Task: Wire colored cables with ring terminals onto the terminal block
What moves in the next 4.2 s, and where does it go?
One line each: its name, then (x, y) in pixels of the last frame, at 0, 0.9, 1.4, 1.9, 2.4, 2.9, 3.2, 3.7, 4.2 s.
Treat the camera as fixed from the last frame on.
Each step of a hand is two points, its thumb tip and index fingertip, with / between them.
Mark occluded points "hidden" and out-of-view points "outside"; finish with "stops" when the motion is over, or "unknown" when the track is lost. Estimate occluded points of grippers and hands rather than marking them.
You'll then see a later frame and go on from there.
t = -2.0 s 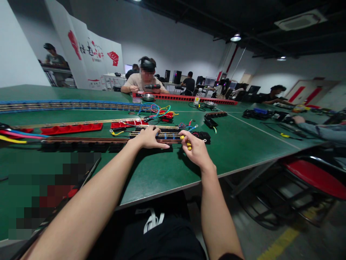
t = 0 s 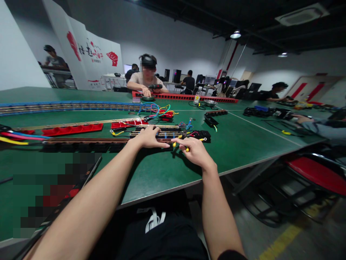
yellow-handled pliers: (179, 147) (182, 141) (188, 135) (194, 134) (196, 132) stops
right hand: (182, 146)/(171, 140) (179, 144)/(176, 133) (182, 139)/(184, 127) (192, 131)/(191, 123) (200, 127)/(198, 122) (203, 126)/(202, 122) (204, 126)/(202, 122) (200, 127)/(198, 124) (201, 128)/(198, 125)

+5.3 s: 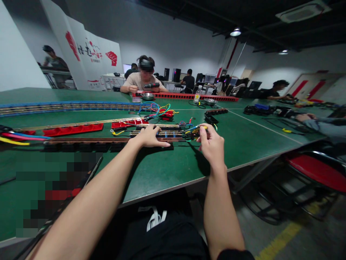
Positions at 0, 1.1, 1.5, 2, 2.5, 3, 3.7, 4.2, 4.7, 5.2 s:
yellow-handled pliers: (199, 133) (179, 142) (179, 143) (179, 143) (180, 143) (178, 143) (184, 141) (191, 133) (196, 134) (209, 136)
green cable with yellow ring terminal: (191, 129) (199, 139) (199, 139) (199, 139) (199, 139) (199, 139) (199, 139) hidden hidden hidden
right hand: (202, 128)/(198, 127) (182, 149)/(171, 144) (183, 150)/(169, 145) (183, 150)/(169, 145) (183, 150)/(171, 145) (181, 150)/(173, 138) (178, 146)/(179, 135) (184, 136)/(193, 129) (193, 140)/(196, 128) (210, 142)/(211, 126)

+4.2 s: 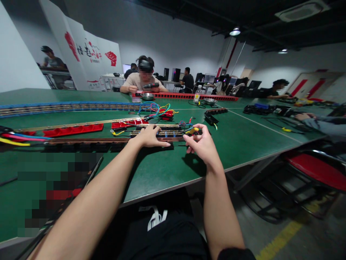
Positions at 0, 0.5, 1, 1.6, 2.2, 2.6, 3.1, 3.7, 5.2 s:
yellow-handled pliers: (191, 133) (196, 134) (208, 136) (198, 137) (195, 141) (192, 144) (190, 146) (189, 149) (187, 151)
right hand: (184, 136)/(193, 129) (193, 140)/(196, 127) (210, 141)/(210, 126) (197, 140)/(198, 129) (189, 148)/(188, 132) (188, 150)/(183, 134) (191, 153)/(182, 148) (194, 156)/(177, 141) (194, 157)/(176, 142)

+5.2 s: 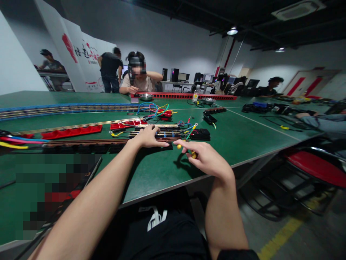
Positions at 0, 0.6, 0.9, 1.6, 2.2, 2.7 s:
yellow-handled pliers: (186, 150) (186, 150) (186, 149) (196, 139) (200, 137) (205, 139)
green cable with yellow ring terminal: (191, 131) (191, 131) (192, 131) (190, 137) (190, 141) (194, 145)
right hand: (192, 157)/(174, 142) (192, 157)/(174, 142) (191, 155)/(175, 139) (189, 144)/(192, 133) (194, 137)/(204, 131) (200, 137)/(209, 133)

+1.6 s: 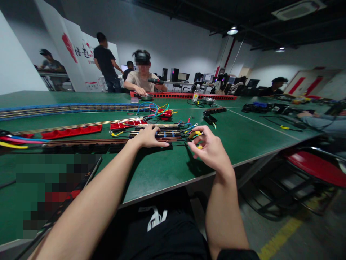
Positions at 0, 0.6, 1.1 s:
yellow-handled pliers: (196, 139) (200, 137) (205, 139)
green cable with yellow ring terminal: (190, 137) (190, 141) (194, 145)
right hand: (189, 144)/(192, 133) (194, 137)/(205, 131) (200, 137)/(209, 133)

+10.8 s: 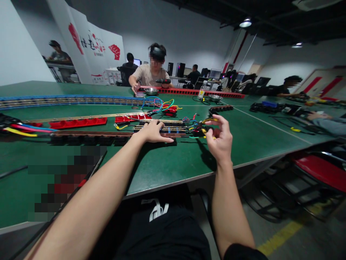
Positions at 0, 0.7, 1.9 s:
right hand: (210, 131)/(213, 116) (204, 132)/(203, 121) (203, 135)/(200, 125)

